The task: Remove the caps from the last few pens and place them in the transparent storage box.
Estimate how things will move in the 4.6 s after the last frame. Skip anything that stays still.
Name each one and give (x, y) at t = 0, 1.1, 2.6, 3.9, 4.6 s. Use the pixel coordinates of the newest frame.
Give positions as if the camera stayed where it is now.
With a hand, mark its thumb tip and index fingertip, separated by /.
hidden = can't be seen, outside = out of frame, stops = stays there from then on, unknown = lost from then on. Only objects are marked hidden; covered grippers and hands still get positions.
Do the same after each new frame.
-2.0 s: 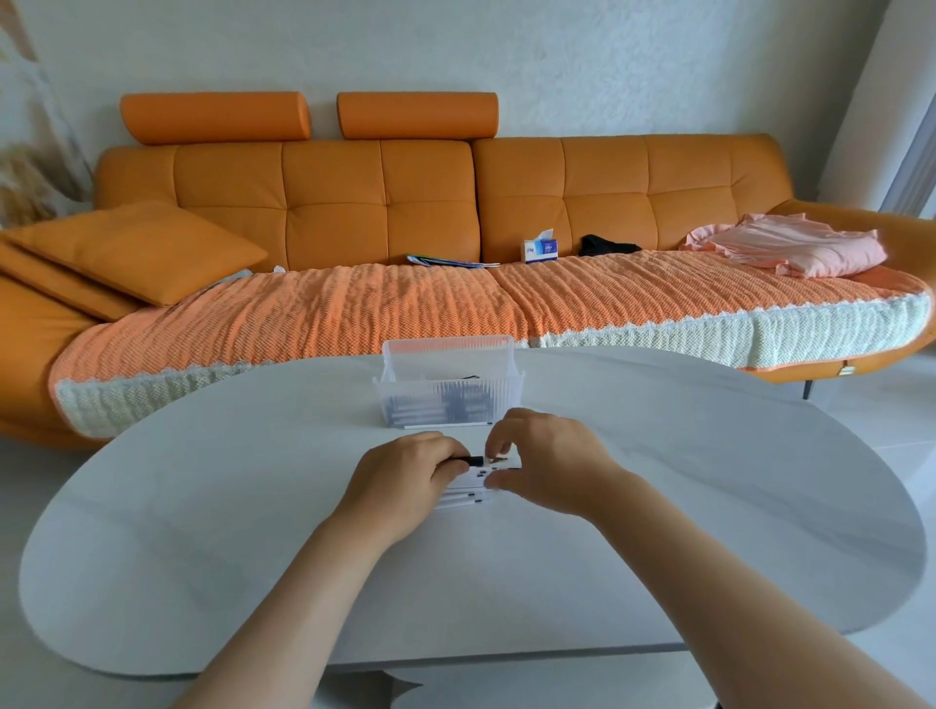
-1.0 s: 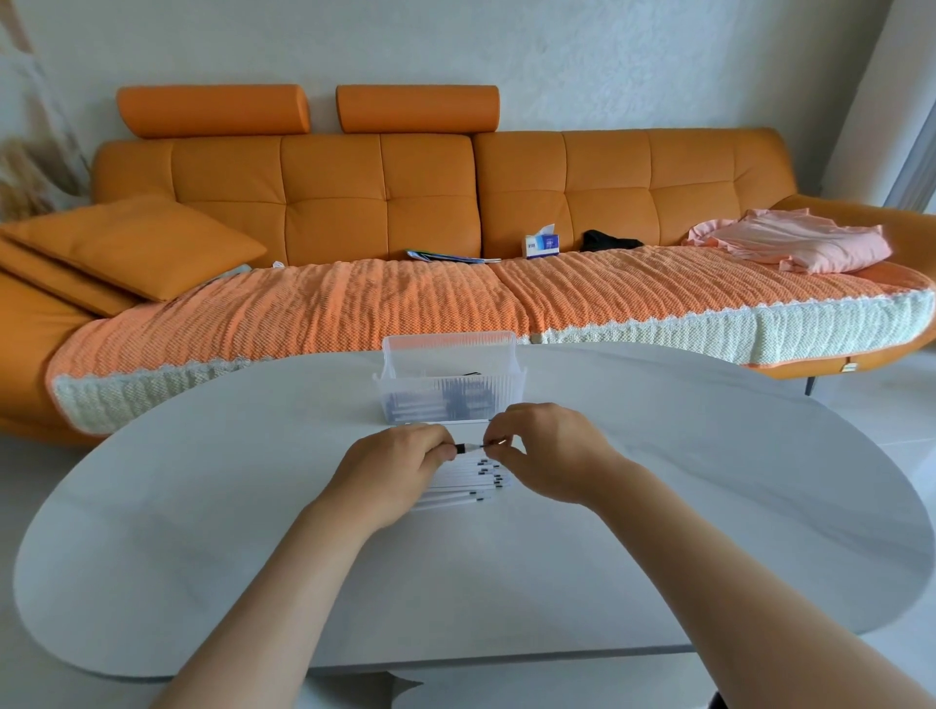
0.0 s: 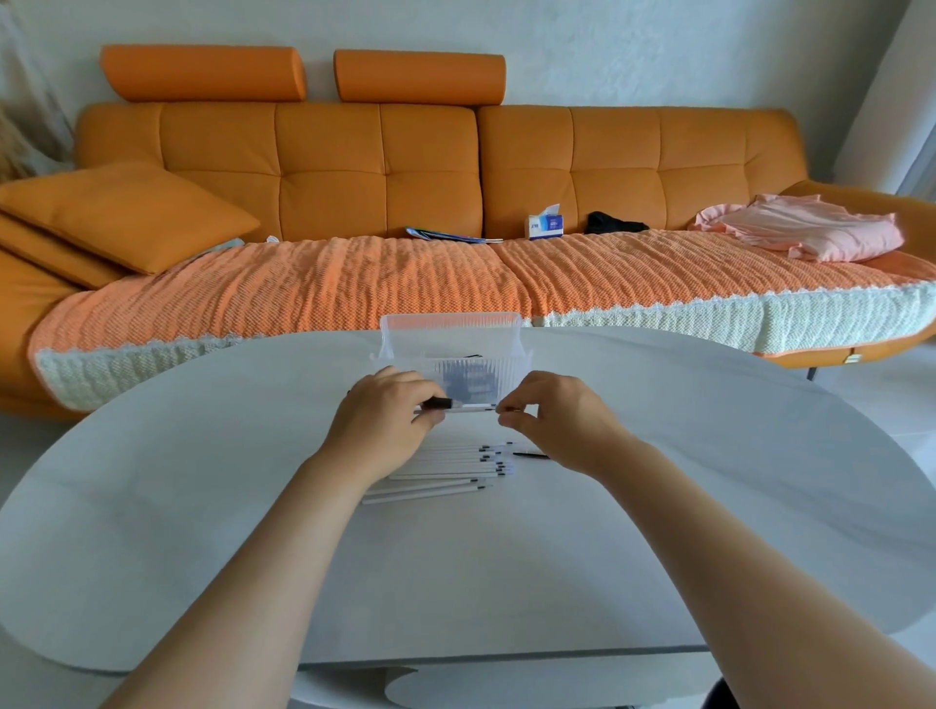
white pen refill: hidden (460, 432) (487, 413) (466, 415) (464, 416)
left hand: (441, 408)/(444, 404) (439, 420)/(441, 420) (452, 414)/(460, 399) (474, 416)/(474, 419) (459, 407)/(459, 415)
right hand: (502, 409)/(498, 410) (481, 398)/(467, 390) (513, 411)/(509, 410) (490, 415)/(490, 429) (501, 405)/(501, 419)

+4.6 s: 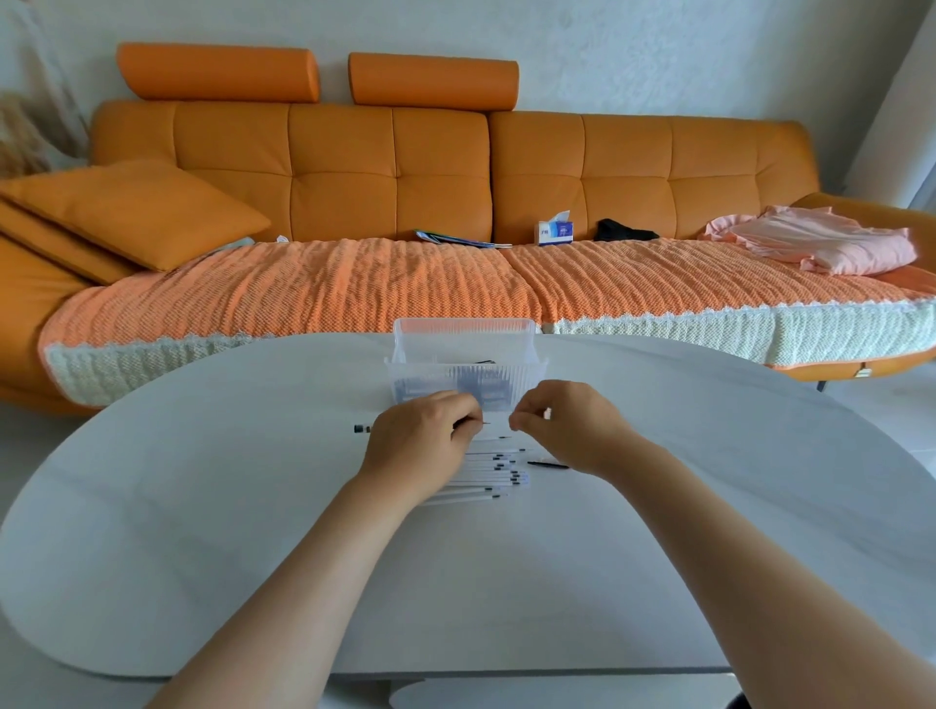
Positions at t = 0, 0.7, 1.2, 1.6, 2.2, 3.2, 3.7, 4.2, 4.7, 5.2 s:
pen barrel with black grip: (424, 425) (454, 428) (471, 434) (471, 434) (462, 434) (466, 434) (473, 435) (484, 432) (477, 438) (479, 441)
clear pen cap with black clip: (548, 465) (548, 465) (548, 465) (548, 465) (548, 465) (548, 465) (548, 465) (548, 465) (553, 462) (539, 438)
small conical pen tip: hidden (558, 434) (547, 434) (526, 426) (499, 431) (505, 435) (515, 436) stops
white pen refill: (480, 424) (492, 421) (509, 429) (508, 431) hidden hidden hidden hidden hidden hidden
left hand: (474, 415)/(474, 422) (483, 421)/(489, 417) (499, 427)/(504, 428) (501, 429)/(504, 431) (493, 436)/(490, 437) (492, 437)/(500, 439) (499, 443)/(503, 437) (506, 441)/(509, 436) stops
right hand: (516, 413)/(516, 427) (572, 413)/(552, 417) (549, 431)/(546, 427) (522, 430)/(522, 423) (500, 435)/(501, 431) (503, 430)/(505, 445) (513, 439)/(513, 434) (523, 431)/(524, 444) (546, 457)/(550, 452) (523, 443)/(525, 435)

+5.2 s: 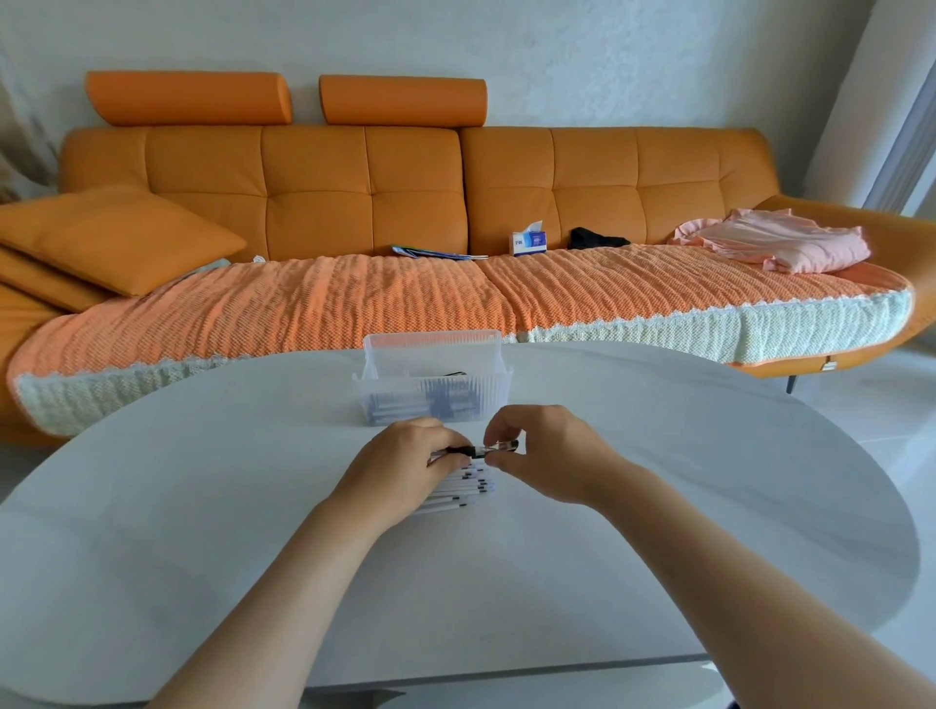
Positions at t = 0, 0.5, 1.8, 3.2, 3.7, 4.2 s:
pen barrel with black grip: (445, 452) (444, 453) (419, 381) hidden hidden hidden
clear pen cap with black clip: (500, 446) (478, 451) (427, 376) hidden hidden hidden
white pen refill: hidden hidden (423, 452) (459, 436) stops
left hand: (467, 454)/(476, 447) (450, 453)/(464, 453) (419, 419)/(410, 362) (447, 432)/(447, 437) stops
right hand: (487, 451)/(489, 444) (475, 445)/(476, 465) (453, 363)/(428, 376) (493, 437)/(488, 433) (480, 434)/(475, 436) (476, 436)/(476, 445)

